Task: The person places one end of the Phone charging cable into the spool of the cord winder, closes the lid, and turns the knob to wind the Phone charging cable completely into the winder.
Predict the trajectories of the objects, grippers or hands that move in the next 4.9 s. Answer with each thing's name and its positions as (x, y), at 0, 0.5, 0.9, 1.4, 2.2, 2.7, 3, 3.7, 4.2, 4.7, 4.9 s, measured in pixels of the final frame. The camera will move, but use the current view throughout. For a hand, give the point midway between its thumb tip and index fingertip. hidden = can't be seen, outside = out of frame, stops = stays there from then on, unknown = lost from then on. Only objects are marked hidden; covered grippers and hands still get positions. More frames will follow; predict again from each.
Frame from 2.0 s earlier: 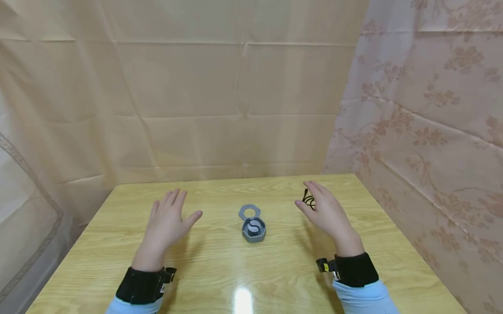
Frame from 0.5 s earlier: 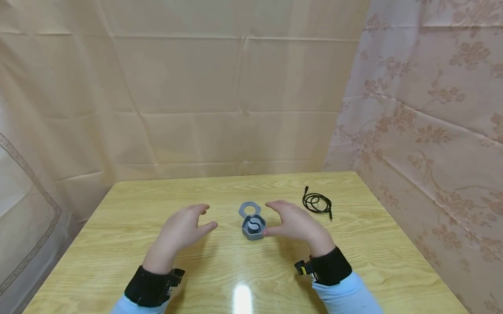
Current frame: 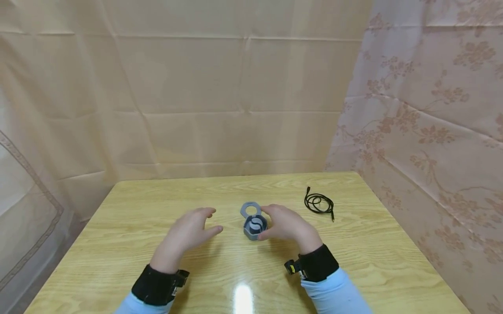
gray hexagonal cord winder: (255, 227) (254, 227) (253, 227) (253, 228) (251, 246) (250, 256) stops
left hand: (220, 219) (226, 221) (229, 224) (228, 223) (228, 230) (229, 233) (228, 234) (240, 233) (248, 247) (247, 250) (248, 252)
right hand: (259, 222) (256, 223) (256, 226) (256, 231) (256, 250) (256, 263) (256, 259) (273, 235) (268, 248) (259, 256) (259, 256)

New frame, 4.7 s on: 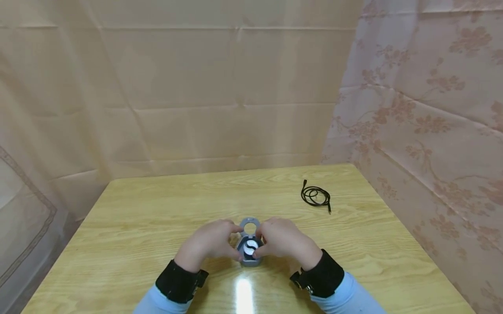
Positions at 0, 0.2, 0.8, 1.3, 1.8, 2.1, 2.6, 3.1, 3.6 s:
left hand: (244, 245) (245, 247) (246, 248) (246, 248) (246, 247) (245, 247) (232, 229) (229, 211) (229, 205)
right hand: (256, 250) (256, 251) (256, 250) (255, 247) (255, 247) (255, 246) (265, 229) (283, 208) (304, 194)

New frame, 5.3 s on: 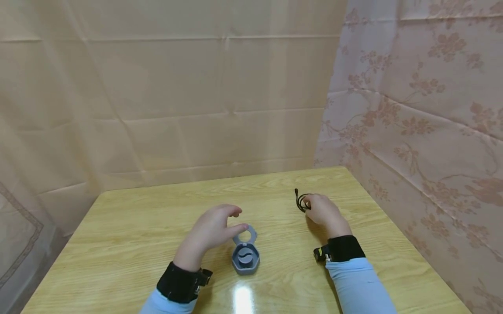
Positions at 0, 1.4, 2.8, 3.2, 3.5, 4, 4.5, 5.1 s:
black phone charging cable: (303, 201) (300, 204) (266, 208) (263, 201) (259, 201) (258, 200) (253, 200) (252, 198)
left hand: (246, 219) (242, 211) (261, 207) (253, 206) (244, 205) (231, 205) (221, 208) (210, 206)
right hand: (306, 205) (308, 189) (269, 203) (272, 200) (272, 200) (276, 201) (279, 201) (290, 197)

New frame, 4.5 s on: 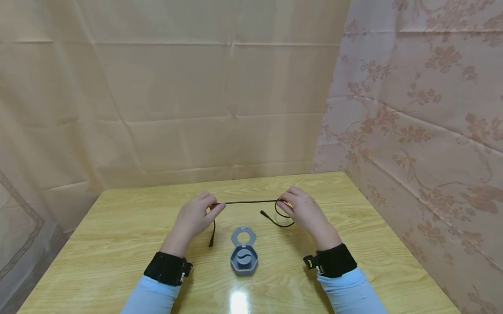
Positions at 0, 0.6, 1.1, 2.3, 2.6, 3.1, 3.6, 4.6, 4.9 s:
black phone charging cable: (253, 201) (252, 199) (256, 199) (242, 190) (239, 190) (237, 178) (231, 205) (235, 198) (235, 201)
left hand: (221, 209) (210, 207) (197, 208) (139, 202) (131, 202) (143, 199) (152, 204) (197, 203) (222, 210)
right hand: (279, 203) (289, 200) (306, 197) (338, 191) (337, 192) (322, 187) (296, 199) (265, 215) (258, 220)

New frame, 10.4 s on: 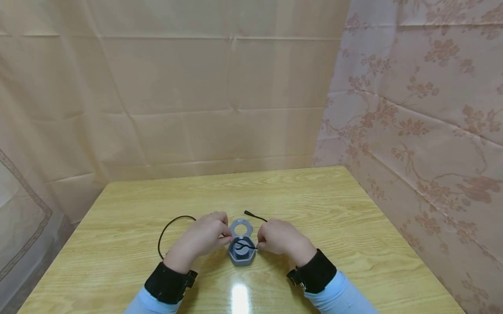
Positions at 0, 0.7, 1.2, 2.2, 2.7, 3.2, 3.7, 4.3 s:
left hand: (234, 240) (233, 241) (232, 244) (227, 252) (227, 250) (228, 249) stops
right hand: (260, 248) (253, 246) (251, 247) stops

